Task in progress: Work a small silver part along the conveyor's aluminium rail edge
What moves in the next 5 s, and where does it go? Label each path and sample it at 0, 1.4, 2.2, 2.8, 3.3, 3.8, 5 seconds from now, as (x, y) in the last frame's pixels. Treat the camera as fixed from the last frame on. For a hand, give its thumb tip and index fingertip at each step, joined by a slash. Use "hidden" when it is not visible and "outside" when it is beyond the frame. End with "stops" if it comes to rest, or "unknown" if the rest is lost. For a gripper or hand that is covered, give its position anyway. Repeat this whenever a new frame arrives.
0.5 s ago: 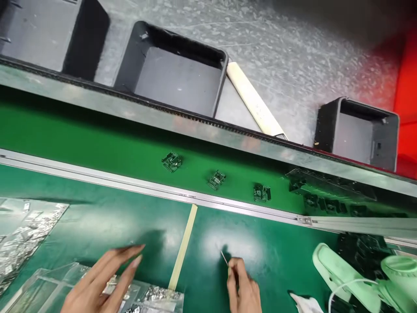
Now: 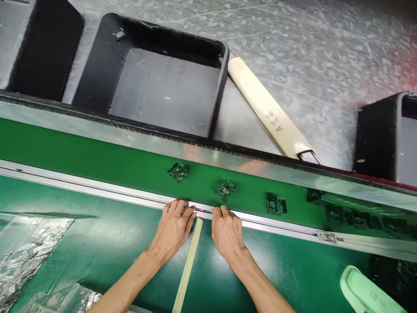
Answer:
right hand: (219, 219)/(213, 218) (212, 215)/(206, 218) (215, 215)/(208, 216) (214, 215)/(209, 217) (208, 215)/(206, 214) (210, 212)/(205, 214) (211, 214)/(205, 216)

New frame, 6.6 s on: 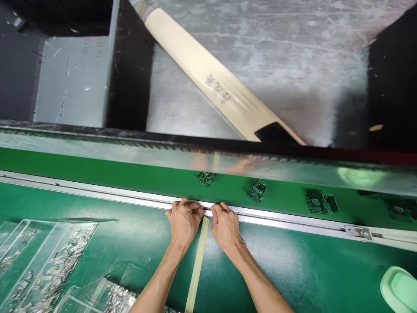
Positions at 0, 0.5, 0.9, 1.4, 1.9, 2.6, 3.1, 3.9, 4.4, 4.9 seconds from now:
small silver metal clip: hidden hidden hidden hidden hidden hidden (197, 207) (194, 251) stops
left hand: (198, 207)/(202, 212) (196, 209)/(202, 208) (196, 209)/(204, 208) (198, 209)/(202, 209) (197, 207)/(201, 210) (194, 207)/(199, 209) (186, 217)/(194, 218) (197, 211)/(201, 210) stops

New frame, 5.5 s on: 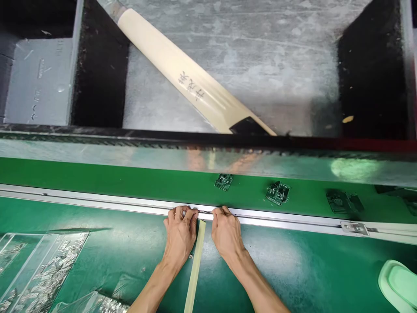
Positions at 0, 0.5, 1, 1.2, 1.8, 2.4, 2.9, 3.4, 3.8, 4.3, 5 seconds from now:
thin metal pick tool: (208, 212) (206, 212) (205, 212) (206, 212) (204, 213) (203, 212) (202, 211) (202, 211) (202, 211) (194, 243) (201, 272)
small flat silver part: hidden hidden hidden hidden hidden hidden hidden (193, 212) (195, 211) (188, 244) (195, 266)
left hand: (193, 215)/(197, 212) (194, 214)/(199, 214) (194, 214)/(199, 212) (194, 215)/(199, 211) (194, 214)/(199, 213) (194, 215)/(199, 216) (192, 216)/(198, 217) (188, 216)/(197, 213) (191, 218)/(198, 212) (184, 243)/(188, 243) (188, 268)/(195, 273)

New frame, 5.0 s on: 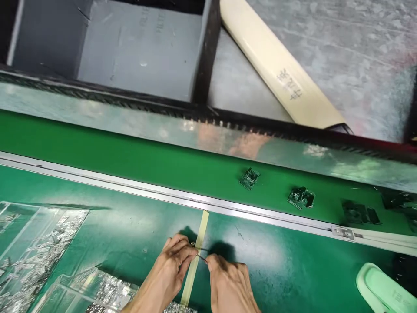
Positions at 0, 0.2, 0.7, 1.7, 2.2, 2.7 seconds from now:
thin metal pick tool: (203, 258) (197, 270) (204, 259) outside hidden hidden
small flat silver part: (197, 252) (185, 259) (153, 277) outside outside outside
left hand: (191, 253)/(197, 258) (183, 257)/(194, 251) (146, 286)/(150, 276) outside unknown
right hand: (219, 267)/(207, 266) (209, 270)/(203, 279) (204, 257)/(203, 257) outside unknown

